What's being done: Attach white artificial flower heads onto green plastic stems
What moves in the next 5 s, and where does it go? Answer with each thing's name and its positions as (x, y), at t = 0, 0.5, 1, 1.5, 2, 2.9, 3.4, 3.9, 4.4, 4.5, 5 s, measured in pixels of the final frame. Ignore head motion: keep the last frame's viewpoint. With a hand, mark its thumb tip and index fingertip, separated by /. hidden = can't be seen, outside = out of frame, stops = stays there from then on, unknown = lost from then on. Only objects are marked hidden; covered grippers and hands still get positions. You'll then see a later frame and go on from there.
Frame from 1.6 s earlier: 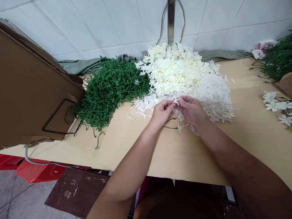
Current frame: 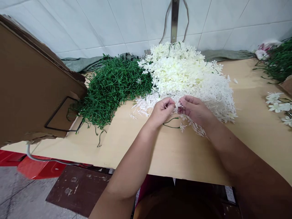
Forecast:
green plastic stem with white flower: (172, 127) (172, 127) (172, 127) (172, 127) (171, 124) (169, 112) (170, 112) stops
left hand: (175, 106)/(174, 108) (175, 105)/(173, 107) (176, 108)/(174, 109) (182, 106)/(175, 105) (175, 121)/(174, 122) (170, 109)/(172, 115) (172, 110)/(171, 117) (172, 111)/(170, 117) (174, 107)/(171, 114) stops
right hand: (180, 100)/(181, 104) (178, 103)/(181, 101) (177, 106)/(178, 106) (180, 105)/(183, 104) (182, 106)/(183, 105) (180, 105)/(182, 106) (175, 107)/(181, 107) (174, 109)/(179, 107) (177, 106)/(180, 106) (178, 105)/(181, 106) (172, 108)/(180, 106)

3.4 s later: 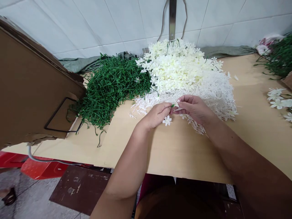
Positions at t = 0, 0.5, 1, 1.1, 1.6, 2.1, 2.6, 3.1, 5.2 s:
left hand: (171, 109)/(170, 115) (171, 110)/(169, 115) (173, 106)/(171, 113) (174, 106)/(171, 112) (174, 106)/(171, 113) (176, 108)/(173, 114) (178, 103)/(173, 110) (173, 103)/(173, 109) (169, 102)/(171, 103)
right hand: (174, 105)/(180, 106) (173, 108)/(178, 105) (176, 104)/(179, 105) (176, 104)/(180, 104) (171, 106)/(179, 105) (173, 110)/(178, 107) (178, 103)/(180, 103) (175, 105)/(178, 107) (217, 104)/(218, 106)

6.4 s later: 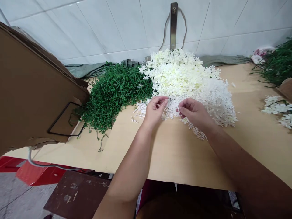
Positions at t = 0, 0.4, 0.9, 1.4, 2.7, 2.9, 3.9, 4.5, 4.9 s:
white artificial flower head: hidden hidden hidden (166, 90) (179, 112) (178, 113) (179, 115) (182, 113) (182, 112)
left hand: (168, 102)/(168, 100) (182, 107)/(177, 109) (176, 101)/(173, 104) (168, 89)/(168, 89) (182, 113)/(177, 111) (183, 114)/(178, 112) (156, 96)/(157, 96) (165, 99)/(165, 101) (177, 113)/(177, 116)
right hand: (179, 108)/(181, 109) (177, 112)/(180, 111) (184, 108)/(184, 109) (185, 108)/(184, 110) (183, 112)/(181, 114) (181, 114)/(180, 114) (180, 116)/(178, 118) (179, 114)/(180, 114) (179, 111)/(181, 111)

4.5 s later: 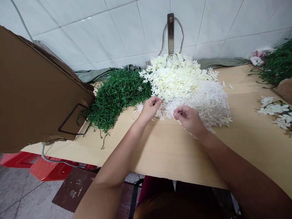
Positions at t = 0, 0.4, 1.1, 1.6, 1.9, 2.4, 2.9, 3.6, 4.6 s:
left hand: (162, 101)/(161, 103) (172, 113)/(172, 116) (172, 114)/(170, 118) (173, 113)/(167, 119) stops

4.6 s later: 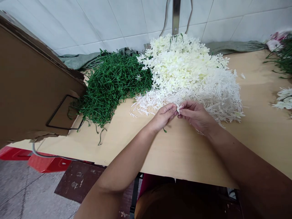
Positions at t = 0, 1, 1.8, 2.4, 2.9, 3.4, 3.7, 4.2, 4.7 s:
green plastic stem: (168, 120) (168, 120) (168, 112) (167, 112) (165, 112) (165, 112) (166, 112) (166, 117) (166, 118)
left hand: (181, 106)/(174, 114) (180, 104)/(174, 113) (182, 107)/(177, 106) (180, 106)/(175, 105) (180, 107)/(176, 107) (179, 107)/(175, 107) (181, 108)/(175, 108) (178, 105)/(174, 111) (179, 106)/(174, 113)

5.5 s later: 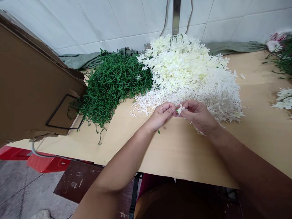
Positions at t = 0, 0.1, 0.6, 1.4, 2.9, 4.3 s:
white artificial flower head: (181, 109) (180, 110) (178, 111) (179, 110) (190, 107) (187, 141)
green plastic stem: (165, 119) (165, 119) (165, 121) (167, 121) (173, 105) (168, 142)
left hand: (180, 106)/(175, 113) (180, 107)/(175, 113) (180, 107)/(173, 116) (181, 106)/(174, 115) (162, 97)/(160, 101) (160, 107)/(159, 105)
right hand: (177, 113)/(184, 113) (176, 113)/(184, 114) (177, 115)/(182, 115) (178, 113)/(181, 113) (186, 110)/(191, 111) (181, 107)/(181, 101)

